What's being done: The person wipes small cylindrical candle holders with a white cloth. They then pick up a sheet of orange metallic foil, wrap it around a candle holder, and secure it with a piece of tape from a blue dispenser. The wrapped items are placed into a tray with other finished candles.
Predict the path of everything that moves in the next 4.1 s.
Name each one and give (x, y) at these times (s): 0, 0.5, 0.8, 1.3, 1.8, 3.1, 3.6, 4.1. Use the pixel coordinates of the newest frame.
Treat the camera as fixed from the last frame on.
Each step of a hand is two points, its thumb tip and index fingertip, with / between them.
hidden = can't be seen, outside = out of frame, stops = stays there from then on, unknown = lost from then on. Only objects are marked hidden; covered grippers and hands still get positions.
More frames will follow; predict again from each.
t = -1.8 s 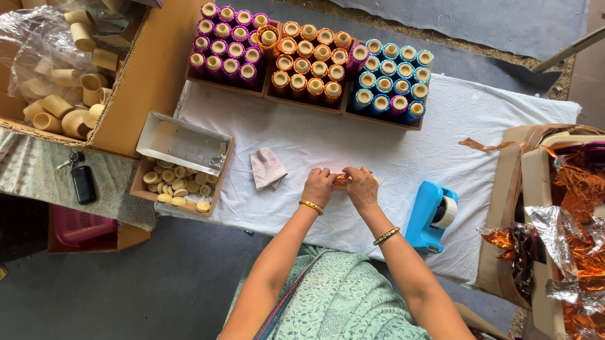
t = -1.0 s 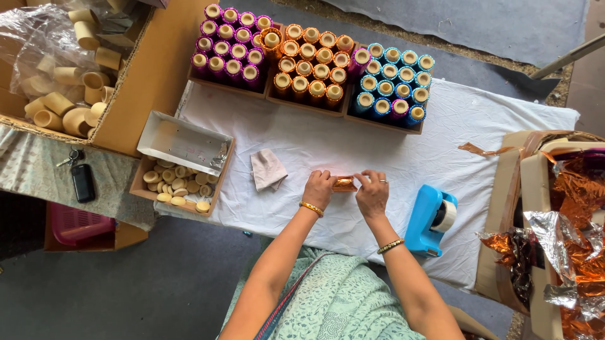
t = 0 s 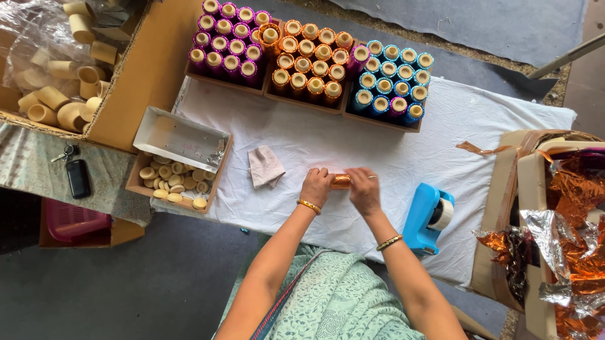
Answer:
orange foil-wrapped candle holder: (340, 180) (329, 177) (329, 177) (326, 178) (326, 177) (332, 175) (325, 176) (324, 172)
left hand: (328, 184)/(334, 176) (329, 184)/(327, 169) (329, 173)/(326, 167) (316, 172)/(298, 143) (328, 175)/(319, 170) (331, 190)/(341, 172) (330, 197)/(337, 170) (328, 196)/(331, 166)
right hand: (352, 180)/(345, 171) (331, 184)/(331, 163) (330, 183)/(330, 169) (333, 184)/(334, 171) (330, 188)/(333, 170) (332, 184)/(335, 167) stops

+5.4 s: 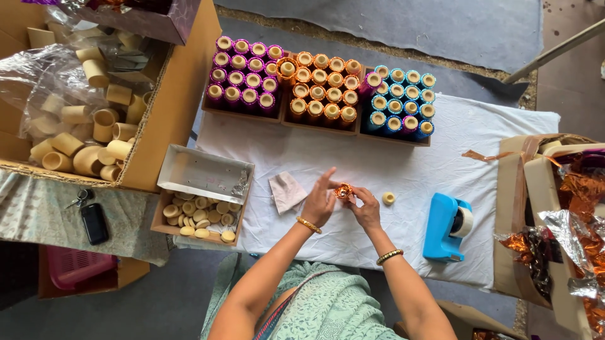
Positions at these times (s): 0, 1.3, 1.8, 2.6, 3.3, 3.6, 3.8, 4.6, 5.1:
orange foil-wrapped candle holder: (344, 193) (342, 196) (344, 194) (359, 189) (362, 192) (359, 196) (359, 194) (353, 195) (367, 179)
bare beige cylindrical tube: (120, 150) (120, 150) (120, 150) (120, 150) (129, 143) (148, 154) (149, 148) (136, 134) (136, 134)
left hand: (334, 195)/(334, 169) (343, 208)/(342, 183) (317, 285)/(334, 277) (246, 249)/(246, 249) (120, 139)/(125, 132) (138, 160)/(145, 141) (140, 162)/(144, 141) (130, 127)/(110, 117) (237, 198)/(237, 185)
right hand: (346, 201)/(350, 187) (343, 206)/(343, 190) (347, 204)/(348, 187) (357, 200)/(362, 186) (358, 202)/(363, 188) (356, 205)/(362, 191) (356, 203)/(361, 190) (351, 202)/(358, 190) (360, 189)/(369, 177)

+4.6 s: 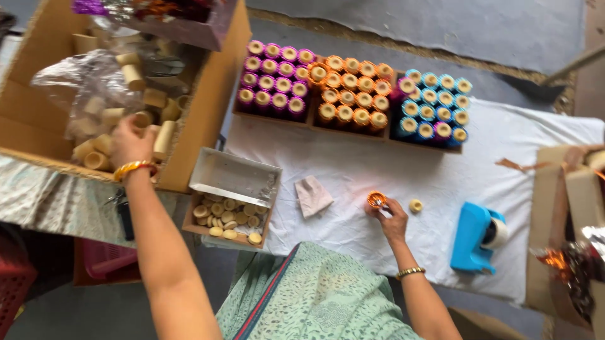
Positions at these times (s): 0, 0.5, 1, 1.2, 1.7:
orange foil-wrapped candle holder: (376, 202) (390, 186) (404, 156) (403, 153) (399, 153)
left hand: (159, 130)/(140, 120) (263, 204)/(263, 191) (304, 251)/(305, 239) (305, 263)/(308, 250) (313, 276)/(315, 263)
right hand: (373, 209)/(381, 197) (383, 196)/(392, 184) (395, 166)/(408, 155) (396, 162)/(410, 152) (394, 160)/(406, 152)

